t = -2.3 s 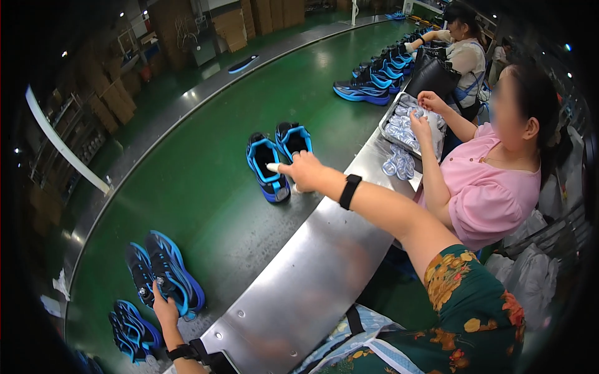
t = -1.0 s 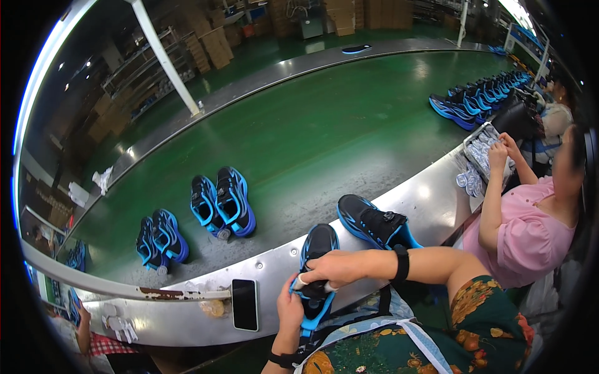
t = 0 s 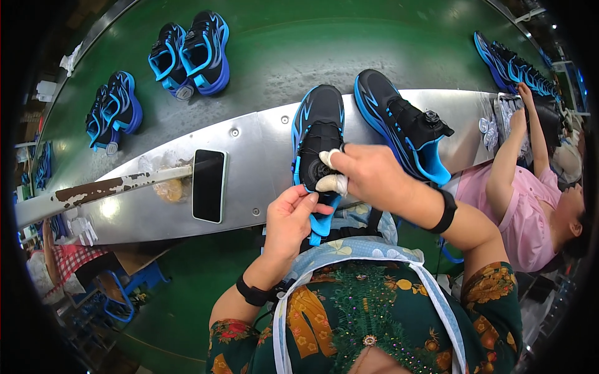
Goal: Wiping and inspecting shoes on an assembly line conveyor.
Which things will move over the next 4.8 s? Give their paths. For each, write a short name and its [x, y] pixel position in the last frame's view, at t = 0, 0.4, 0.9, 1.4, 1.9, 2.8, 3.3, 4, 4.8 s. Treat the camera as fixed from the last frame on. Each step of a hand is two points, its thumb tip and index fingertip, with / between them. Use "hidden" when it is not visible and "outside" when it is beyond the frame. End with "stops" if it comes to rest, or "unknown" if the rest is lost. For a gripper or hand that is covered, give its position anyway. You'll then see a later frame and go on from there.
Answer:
black and blue sneaker: [318, 151] [320, 152] [321, 151] [323, 150] [328, 148] [332, 146] [336, 146] [342, 142] [319, 134]
black and blue sneaker: [402, 126] [402, 126] [402, 126] [402, 126] [402, 126] [402, 126] [402, 126] [402, 126] [388, 140]
left hand: [313, 193]/[321, 188] [313, 189]/[321, 189] [317, 189]/[324, 190] [322, 189]/[329, 191] [325, 186]/[331, 188] [333, 182]/[340, 187] [334, 175]/[345, 180] [343, 169]/[350, 176] [360, 179]/[356, 173]
right hand: [333, 179]/[327, 158] [331, 192]/[321, 163] [331, 175]/[329, 149] [332, 178]/[327, 151] [342, 183]/[336, 161] [355, 171]/[344, 149] [357, 173]/[338, 153] [368, 159]/[358, 138] [411, 195]/[407, 189]

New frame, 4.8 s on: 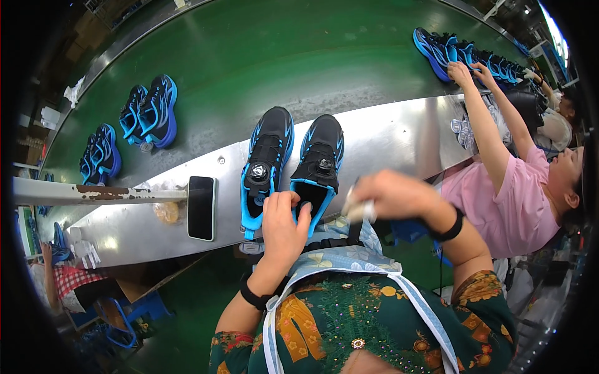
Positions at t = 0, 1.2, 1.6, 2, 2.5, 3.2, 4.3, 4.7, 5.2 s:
black and blue sneaker: [267, 166] [273, 165] [273, 165] [273, 165] [273, 165] [273, 165] [263, 117] [200, 74] [203, 81]
black and blue sneaker: [317, 168] [326, 167] [325, 166] [328, 165] [329, 164] [329, 163] [299, 136] [231, 78] [237, 74]
black and blue sneaker: [431, 53] [431, 53] [431, 53] [431, 53] [431, 53] [431, 53] [431, 53] [392, 49] [396, 46]
black and blue sneaker: [451, 51] [451, 51] [451, 51] [451, 51] [451, 51] [451, 51] [451, 51] [420, 47] [416, 68]
left hand: [304, 206]/[297, 202] [317, 196]/[327, 196] [320, 195]/[329, 194] [321, 196]/[331, 193] [323, 194]/[333, 195] [325, 192]/[334, 199] [260, 154]/[270, 122] [204, 93]/[205, 76] [344, 108]/[343, 104]
right hand: [353, 220]/[351, 213] [334, 187]/[337, 174] [330, 188]/[331, 170] [330, 184]/[334, 165] [337, 181]/[334, 163] [334, 180]/[336, 161] [351, 151]/[349, 127] [419, 79]/[417, 59] [397, 79]/[394, 67]

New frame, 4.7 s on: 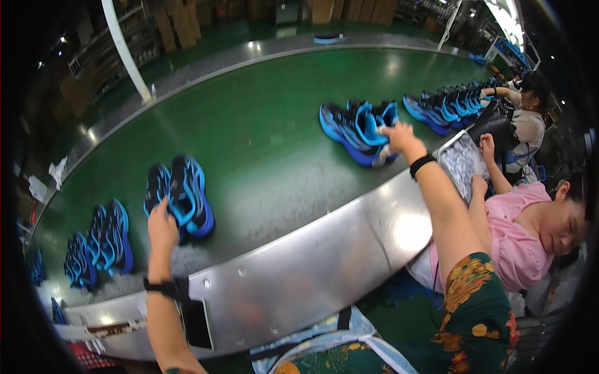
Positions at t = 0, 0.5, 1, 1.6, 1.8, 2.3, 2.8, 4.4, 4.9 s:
black and blue sneaker: [351, 135] [351, 143] [310, 273] [309, 296] [309, 292] [308, 285] [313, 279] [294, 292] [296, 284]
black and blue sneaker: [380, 123] [377, 155] [349, 241] [355, 239] stops
left hand: [168, 215]/[165, 196] [306, 224]/[306, 216] [285, 283]/[272, 255] [269, 296]/[271, 281] [270, 296]/[267, 287] [283, 306]/[286, 305] [289, 305]/[293, 302] [305, 312]/[314, 310] [307, 309]/[316, 304]
right hand: [386, 152]/[380, 130] [361, 165]/[357, 153] [356, 290]/[346, 276] [305, 300]/[278, 299] [299, 299]/[280, 297] [302, 298]/[281, 290] [294, 299]/[292, 288] [310, 298]/[295, 285] [306, 301]/[305, 287]

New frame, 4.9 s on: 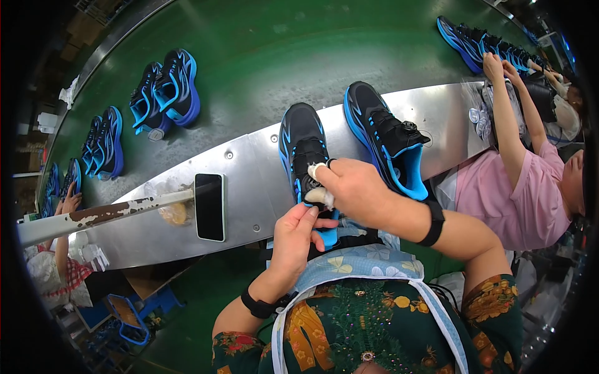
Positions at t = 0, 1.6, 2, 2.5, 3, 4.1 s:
black and blue sneaker: [308, 166] [318, 166] [282, 177] [250, 182] stops
black and blue sneaker: [387, 137] [387, 137] [353, 147] [324, 178] stops
left hand: [316, 207]/[327, 205] [321, 206]/[330, 201] [273, 244]/[278, 234] [284, 221]/[276, 192] [275, 194]/[279, 196] [316, 221]/[325, 225]
right hand: [317, 197]/[318, 178] [347, 195]/[336, 169] [365, 222]/[377, 206] [351, 204]/[328, 151] [318, 213]/[297, 194] [328, 208]/[332, 187]

